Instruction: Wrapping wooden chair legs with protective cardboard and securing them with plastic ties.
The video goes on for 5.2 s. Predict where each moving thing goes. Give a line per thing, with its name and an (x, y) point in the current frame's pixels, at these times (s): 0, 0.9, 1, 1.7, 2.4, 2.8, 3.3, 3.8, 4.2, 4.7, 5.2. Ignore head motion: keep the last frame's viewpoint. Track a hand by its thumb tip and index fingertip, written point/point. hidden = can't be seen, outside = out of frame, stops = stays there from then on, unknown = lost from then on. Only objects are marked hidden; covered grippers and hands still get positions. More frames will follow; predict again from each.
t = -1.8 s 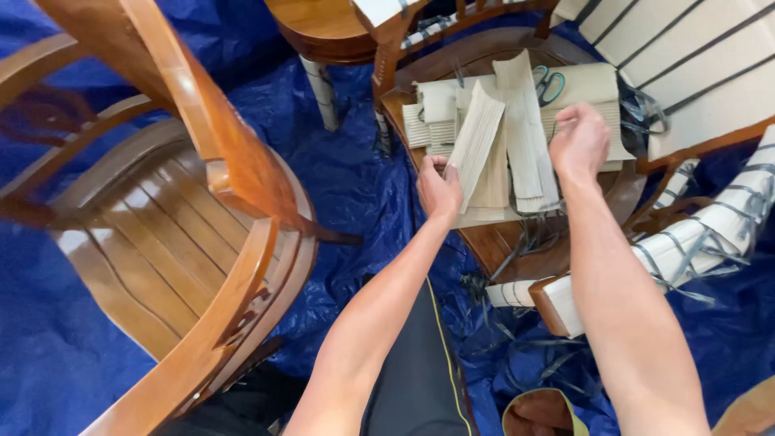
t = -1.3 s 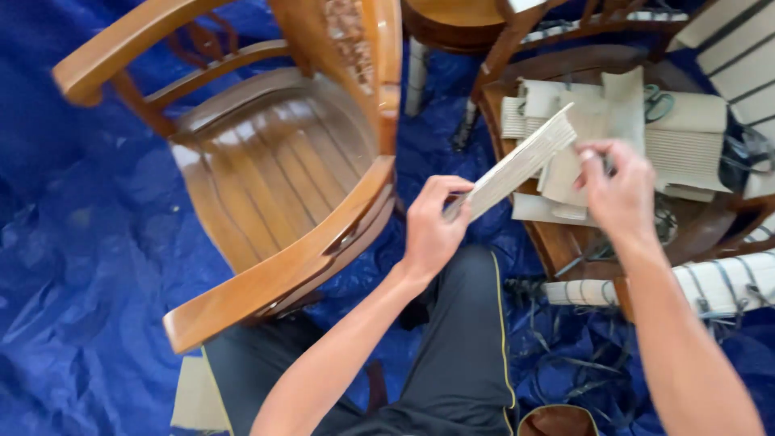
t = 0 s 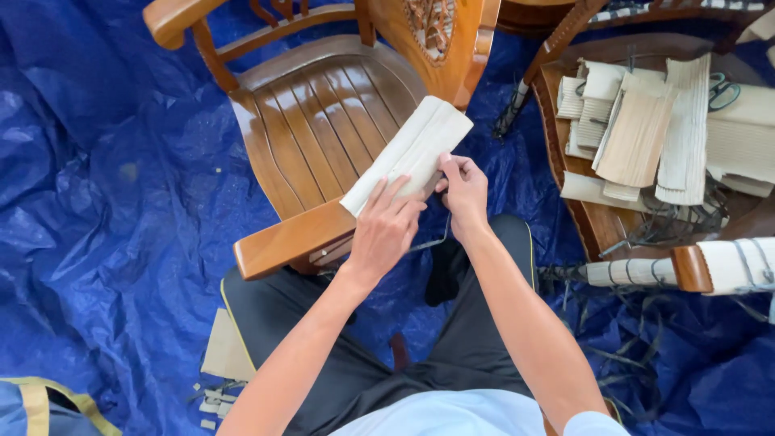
pale corrugated cardboard sheet: (408, 155) (427, 146) (427, 151) (419, 171) (418, 166) (432, 157) (434, 151) (439, 151) (432, 146) (427, 171) (435, 164)
gray plastic tie: (446, 230) (458, 218) (460, 221) (454, 224) (448, 219) (446, 217) (459, 218) (458, 204) (458, 199) (459, 191) (425, 124)
left hand: (414, 214)/(420, 206) (435, 159)/(426, 119) (436, 161)/(432, 124) (419, 192)/(430, 121) (413, 191)/(430, 119) (434, 175)/(426, 126) (434, 167)/(425, 142) (443, 170)/(427, 143) (443, 139)/(423, 138) (435, 119)/(432, 122) (437, 119)/(432, 118)
right hand: (446, 158)/(440, 169) (452, 152)/(440, 154) (450, 150)/(439, 156) (447, 137)/(433, 158) (448, 140)/(432, 161) (452, 145)/(432, 162) (460, 157)/(447, 158) (466, 143)/(448, 141) (456, 130)/(448, 146) (456, 132)/(448, 149) (449, 135)/(466, 158)

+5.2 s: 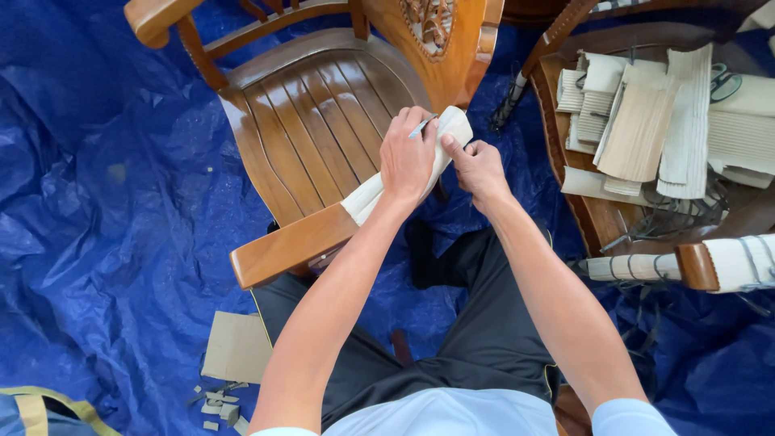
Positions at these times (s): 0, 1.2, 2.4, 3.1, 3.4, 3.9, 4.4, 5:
pale corrugated cardboard sheet: (432, 167) (373, 190) stops
gray plastic tie: (421, 126) (442, 120) (450, 117) (454, 122) (451, 128) (459, 138) (459, 134) (447, 133)
left hand: (434, 122)/(428, 120) (445, 127)/(438, 124) (425, 112)/(422, 96) (441, 131)/(441, 123) (445, 125)/(439, 120) (450, 110)/(443, 124) (450, 114)/(439, 130) (432, 107)/(434, 116)
right hand: (446, 136)/(463, 160) (452, 86)/(447, 83) (453, 120)/(444, 124) (454, 124)/(449, 125) (451, 128)/(450, 119) (454, 129)/(459, 122) (456, 129)/(461, 121) (464, 149)/(469, 148)

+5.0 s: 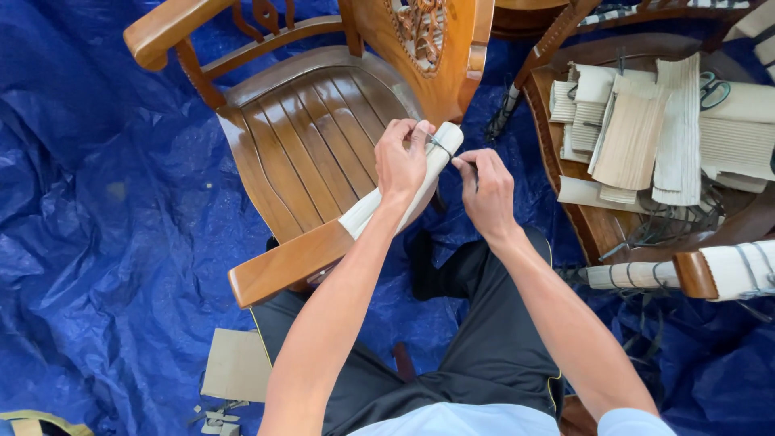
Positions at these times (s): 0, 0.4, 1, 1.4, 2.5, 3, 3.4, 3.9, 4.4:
left hand: (424, 121)/(427, 130) (417, 118)/(421, 131) (418, 121)/(421, 138) (416, 121)/(418, 135) (445, 138)/(443, 119) (437, 147)/(440, 136) (443, 147)/(441, 142) (442, 145)/(439, 140) (435, 147)/(427, 134)
right hand: (458, 162)/(463, 161) (455, 167)/(461, 169) (444, 169)/(442, 159) (456, 154)/(450, 154) (450, 139)/(445, 144) (451, 135)/(452, 139) (449, 134)/(454, 136) (450, 145)/(447, 138) (450, 145)/(445, 151)

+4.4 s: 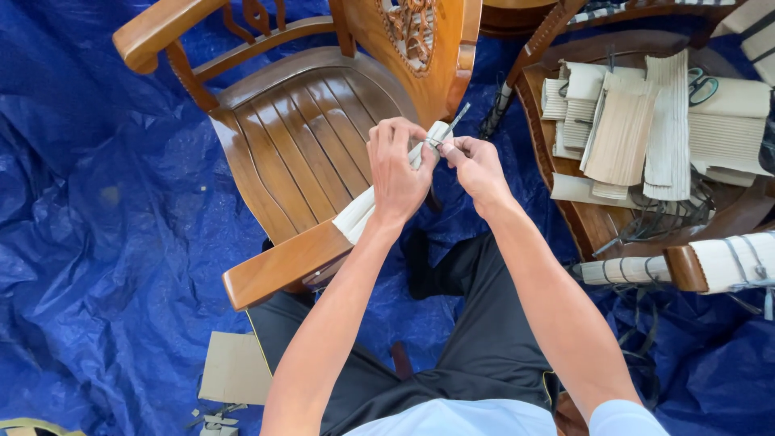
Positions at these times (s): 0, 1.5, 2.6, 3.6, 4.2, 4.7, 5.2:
left hand: (428, 147)/(420, 135) (437, 157)/(438, 144) (430, 155)/(423, 150) (423, 153)/(420, 136) (422, 145)/(414, 147) stops
right hand: (443, 145)/(439, 151) (447, 145)/(446, 132) (444, 141)/(443, 140) (464, 138)/(457, 136) (465, 139)/(457, 141) (464, 140)/(456, 141) (477, 149)/(469, 150)

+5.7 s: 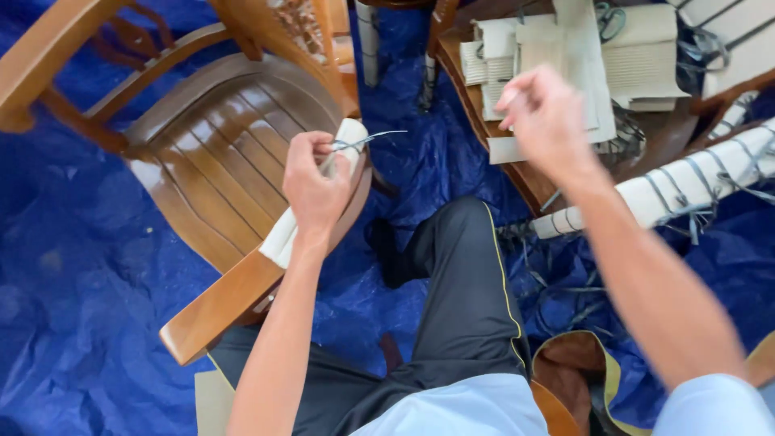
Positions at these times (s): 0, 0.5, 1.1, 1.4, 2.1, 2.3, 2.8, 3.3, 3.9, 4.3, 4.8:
long corrugated cardboard strips: (586, 63) (586, 63) (591, 91) (594, 86) (606, 60) stops
bundle of gray plastic ties: (618, 143) (618, 143) (618, 143) (618, 143) (585, 127) (583, 126) (633, 99) (461, 122) (271, 148) (278, 155) (277, 163)
left hand: (337, 155)/(326, 139) (346, 155)/(337, 142) (427, 271)/(426, 261) (417, 297)/(416, 288) (415, 291)/(414, 281) (412, 290)/(411, 280) (410, 288)/(407, 279) (351, 272)/(345, 265) (214, 224)/(204, 217) (212, 224)/(201, 216) (220, 228)/(210, 220)
right hand: (510, 91)/(510, 94) (601, 165)/(597, 166) (598, 115)/(629, 95) (611, 108)/(619, 102) (563, 122)/(589, 92) (563, 115)/(580, 107) (641, 56)/(656, 54) unknown

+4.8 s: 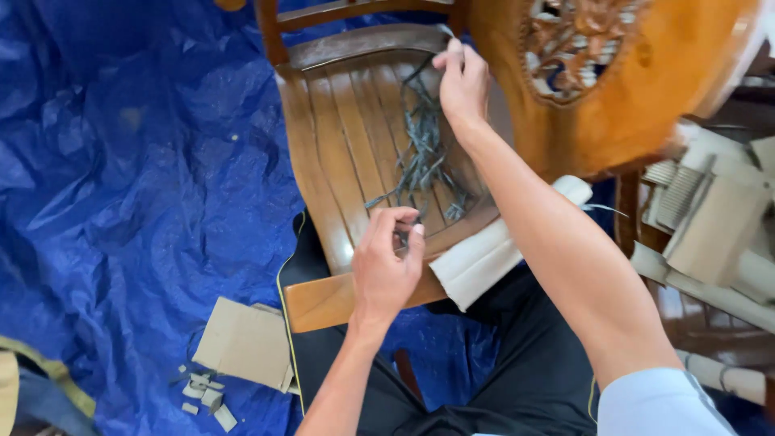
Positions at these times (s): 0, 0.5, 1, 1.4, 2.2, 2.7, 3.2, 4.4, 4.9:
pale corrugated cardboard sheet: (496, 252) (493, 243) (508, 239) (508, 241) (517, 239) (541, 248) (471, 272) stops
gray plastic tie: (434, 58) (641, 275) (525, 255) (525, 262) (538, 256) (554, 255) (548, 250) (557, 242) (558, 230)
left hand: (419, 227)/(412, 214) (549, 254)/(534, 210) (545, 247)/(535, 222) (543, 245)/(532, 223) (543, 206)/(531, 201) (553, 214)/(546, 212) (544, 228)/(546, 222) (569, 256)/(578, 248) (518, 214)/(533, 202)
right hand: (458, 46)/(445, 67) (642, 280)/(624, 273) (533, 247)/(524, 245) (540, 228)/(529, 219) (553, 218)/(529, 226) (549, 223)/(540, 232) (556, 246)/(551, 228) (551, 239)/(556, 223) (565, 229)/(546, 224)

